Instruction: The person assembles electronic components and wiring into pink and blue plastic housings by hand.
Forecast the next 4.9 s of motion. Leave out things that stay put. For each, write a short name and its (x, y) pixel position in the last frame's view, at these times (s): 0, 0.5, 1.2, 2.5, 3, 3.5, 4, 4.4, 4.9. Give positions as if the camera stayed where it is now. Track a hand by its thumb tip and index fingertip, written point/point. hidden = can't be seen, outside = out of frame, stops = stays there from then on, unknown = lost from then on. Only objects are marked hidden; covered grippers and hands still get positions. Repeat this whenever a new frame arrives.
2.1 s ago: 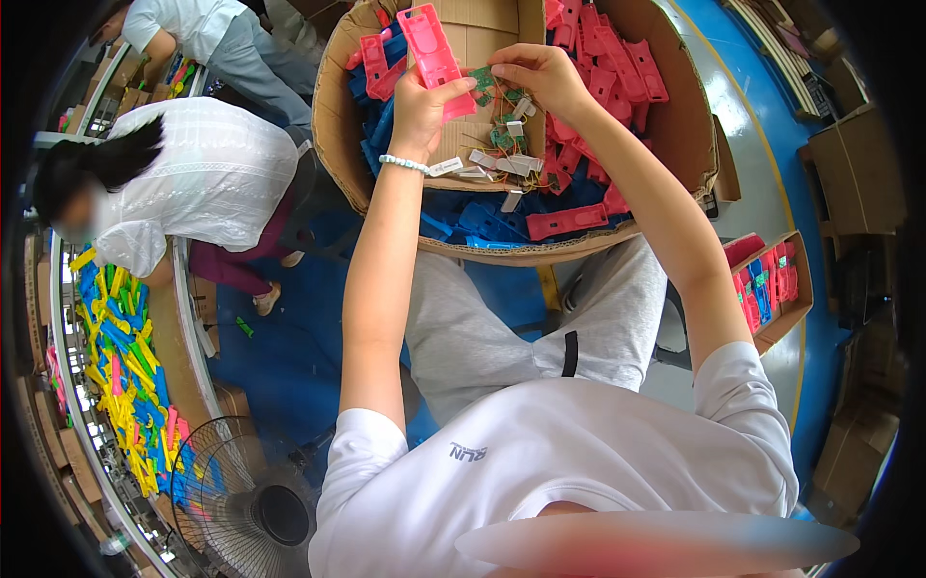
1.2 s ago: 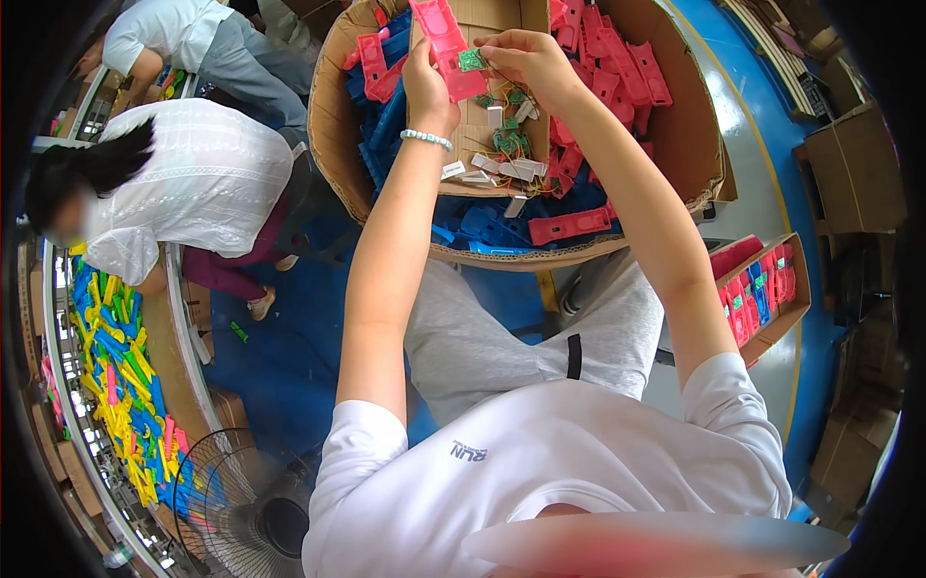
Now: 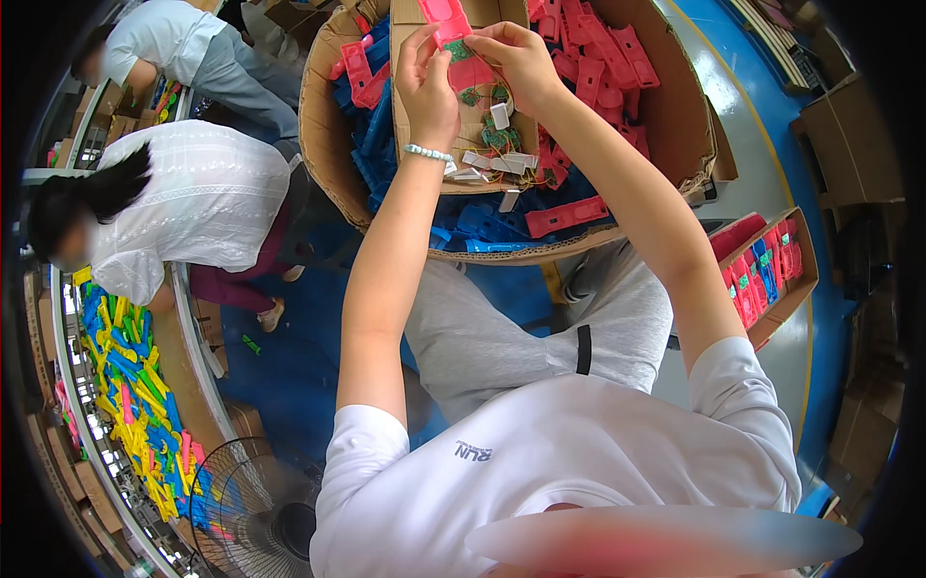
pink plastic housing: (457, 39) (445, 38) (433, 38) (407, 61) (473, 75) (474, 78) (486, 81) (480, 77) (466, 62)
green circuit board with wires: (459, 51) (451, 55) (440, 53) (436, 81) (476, 98) (475, 107) (487, 106) (482, 103) (474, 89)
left hand: (448, 52)/(435, 22) (437, 56)/(438, 35) (426, 52)/(428, 33) (430, 62)/(415, 43) (463, 50)/(478, 53) (474, 58)/(483, 56) (469, 51)/(507, 61) (455, 46)/(497, 64) (442, 44)/(449, 43)
right hand: (470, 41)/(470, 40) (468, 42)/(462, 31) (479, 44)/(469, 52) (484, 30)/(487, 17) (494, 28)/(492, 22) (494, 35)/(483, 25) (503, 32)/(494, 18) (482, 42)/(471, 37) (469, 54)/(462, 33)

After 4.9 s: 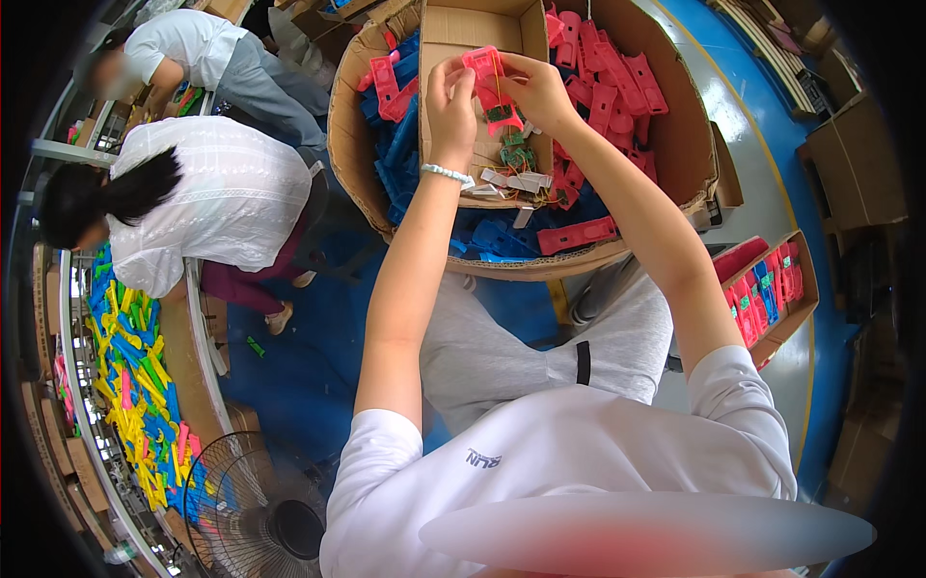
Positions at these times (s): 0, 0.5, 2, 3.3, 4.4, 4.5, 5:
pink plastic housing: (492, 87) (474, 76) (766, 277) hidden hidden hidden (773, 283)
green circuit board with wires: (498, 113) hidden (761, 266) hidden hidden hidden hidden
pink plastic housing: hidden hidden hidden (616, 138) (428, 134) (405, 135) (446, 81)
left hand: (471, 68)/(477, 67) (466, 71)/(470, 53) (522, 224)/(523, 206) (595, 142)/(605, 108) (390, 101)/(416, 89) (413, 105)/(403, 92) (482, 86)/(462, 72)
right hand: (495, 79)/(489, 58) (486, 93)/(475, 71) (765, 289)/(772, 301) (701, 176)/(714, 126) (498, 115)/(490, 111) (493, 95)/(486, 89) (510, 75)/(499, 71)

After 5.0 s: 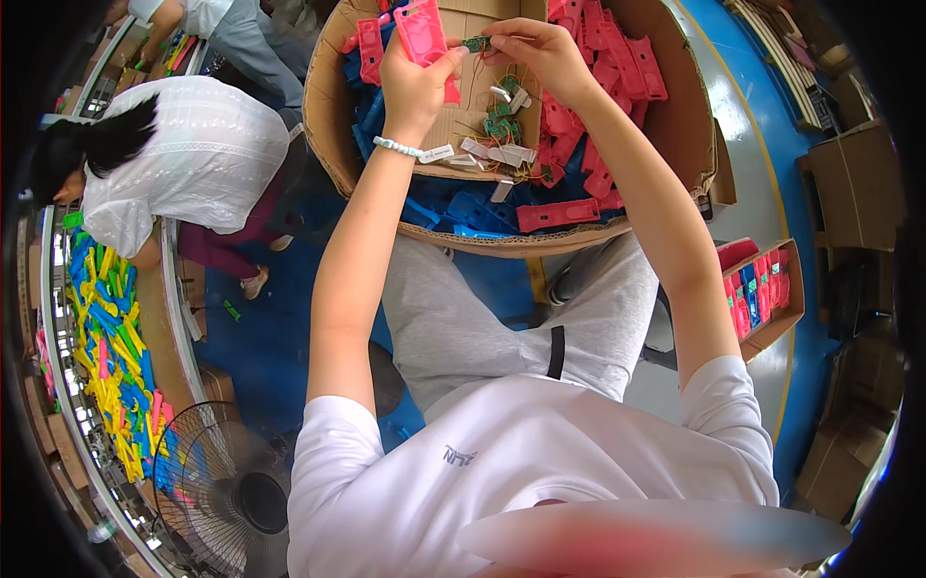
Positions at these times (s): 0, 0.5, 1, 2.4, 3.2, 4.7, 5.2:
pink plastic housing: (427, 40) (441, 26) (449, 44) (438, 47) (421, 43) (473, 32) (468, 33)
left hand: (465, 48)/(445, 33) (481, 36)/(466, 18) (487, 62)/(475, 44) (483, 62)/(463, 43) (461, 48)/(438, 32) (459, 51)/(467, 29) (459, 53)/(462, 32)

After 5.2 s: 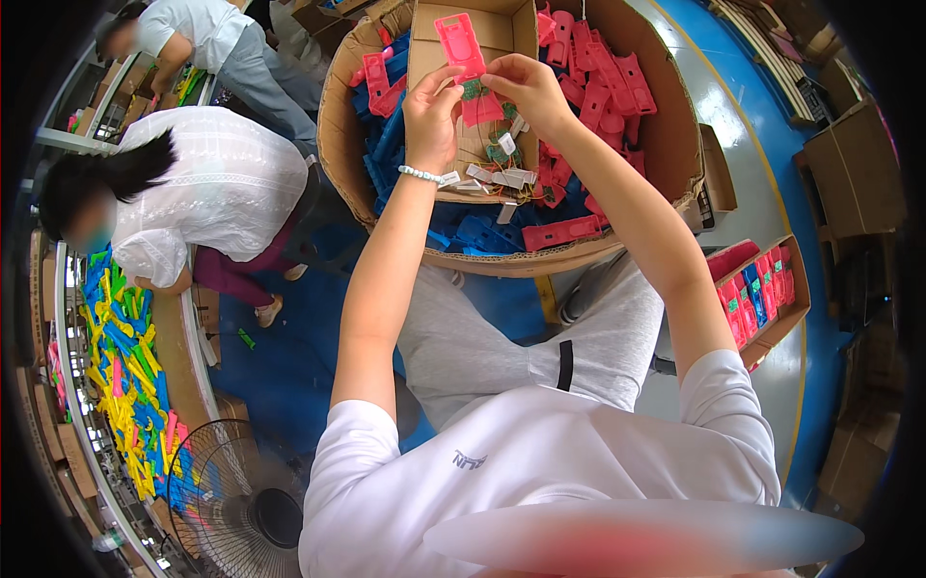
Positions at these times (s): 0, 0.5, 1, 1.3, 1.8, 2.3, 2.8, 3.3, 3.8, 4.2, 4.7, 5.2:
pink plastic housing: (467, 68) (468, 71) (465, 69) (465, 66) (422, 73) (414, 70) (416, 65) (475, 101) (483, 105) (491, 114) (498, 105) (495, 106)
green circuit board with wires: (472, 88) (473, 91) (473, 90) (470, 90) (440, 92) (436, 89) (439, 96) (475, 122) (484, 125) stops
left hand: (460, 87)/(461, 67) (461, 89)/(462, 70) (460, 89)/(459, 71) (449, 79)/(450, 59) (403, 66)/(418, 47) (406, 67)/(404, 46) (423, 66)/(417, 52) (465, 78)/(484, 81) (471, 79)/(491, 86) (483, 87)/(504, 96) (484, 84)/(507, 84) (477, 82)/(514, 97)
right hand: (484, 80)/(484, 71) (485, 79)/(485, 72) (485, 80)/(485, 73) (484, 77)/(487, 68) (490, 120)/(476, 115) (467, 124)/(472, 130) (497, 89)/(500, 83) (515, 57)/(512, 45) (512, 63)/(504, 48) (510, 61)/(507, 49) (514, 53)/(496, 44) (519, 57)/(515, 47)

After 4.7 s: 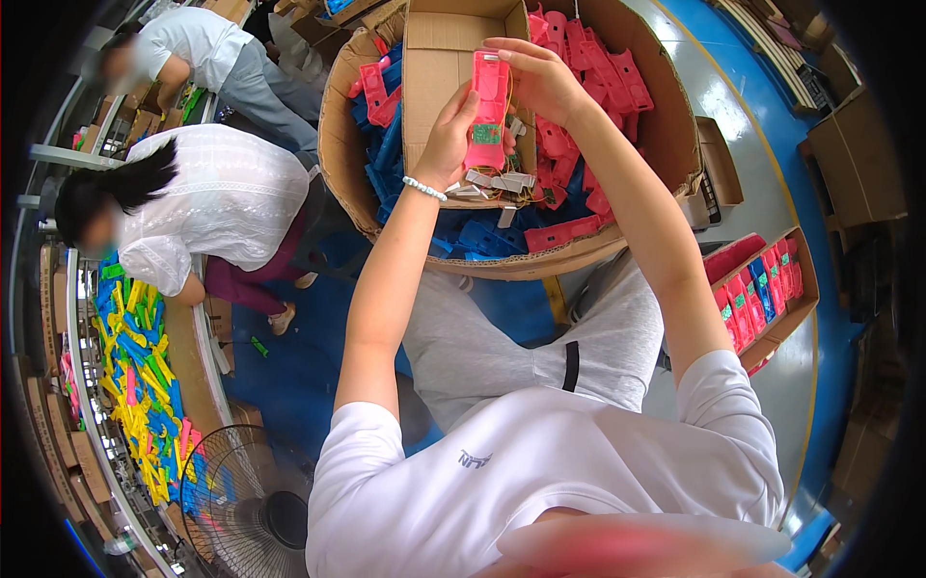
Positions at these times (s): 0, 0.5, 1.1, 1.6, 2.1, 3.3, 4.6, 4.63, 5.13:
pink plastic housing: (489, 110) (480, 112) (474, 101) (456, 101) (426, 100) (811, 302) hidden hidden hidden
green circuit board with wires: (486, 134) (479, 135) (479, 125) (473, 134) hidden (809, 288) hidden hidden hidden
pink plastic housing: hidden hidden hidden hidden hidden hidden (552, 126) (542, 128) (581, 98)
left hand: (473, 89)/(496, 88) (465, 88)/(504, 101) (466, 87)/(469, 86) (456, 87)/(458, 73) (438, 93)/(436, 76) (476, 220)/(478, 201) (516, 245)/(500, 223) (512, 245)/(496, 223) (523, 237)/(508, 215)
right hand: (501, 57)/(484, 48) (508, 60)/(503, 50) (482, 82)/(470, 66) (472, 103)/(460, 77) (453, 114)/(440, 88) (800, 284)/(800, 299) (570, 143)/(573, 137) (558, 149)/(563, 144) (611, 121)/(615, 119)

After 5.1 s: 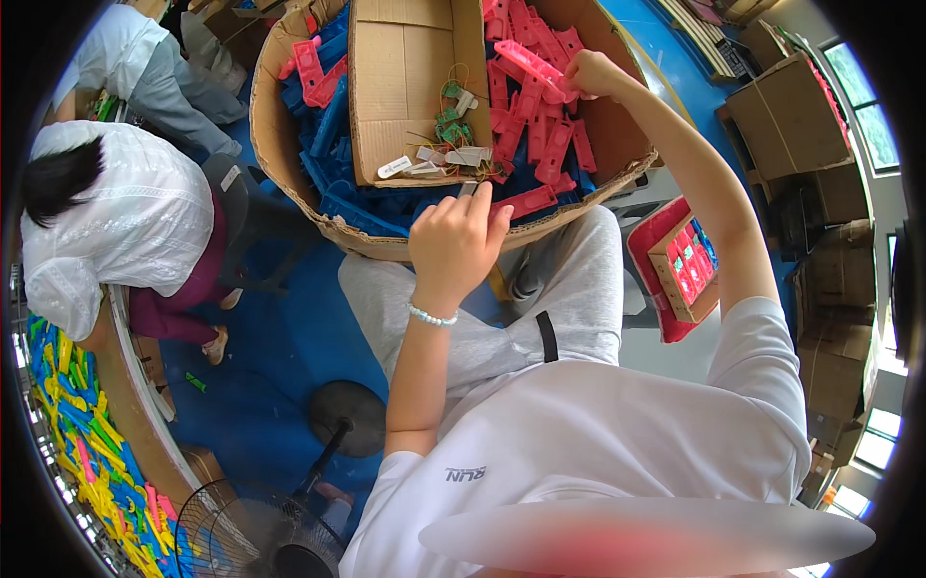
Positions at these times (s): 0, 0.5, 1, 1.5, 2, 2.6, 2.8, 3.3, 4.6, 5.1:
pink plastic housing: (535, 69) (374, 141) (362, 178) (349, 127) (420, 27) (404, 30) (397, 33) (386, 52) (423, 43) (428, 40)
green circuit board with wires: hidden hidden hidden (444, 46) (460, 49) (450, 40) (449, 49) (432, 59) stops
left hand: (507, 208)/(487, 186) (358, 141)/(372, 115) (321, 180)/(360, 139) (383, 116)/(362, 99) (455, 53)/(441, 37) (447, 48)/(429, 33) (441, 52)/(422, 37) (371, 42)/(379, 37) (414, 51)/(416, 39) (425, 60)/(422, 39)
right hand: (566, 92)/(569, 91) (471, 141)/(468, 142) (445, 126)/(442, 120) (442, 39)/(433, 36) (459, 33)/(455, 28) (468, 35)/(456, 30) (466, 38)/(454, 32) (449, 48)/(439, 51) (442, 55)/(438, 56) (447, 50)/(445, 46)

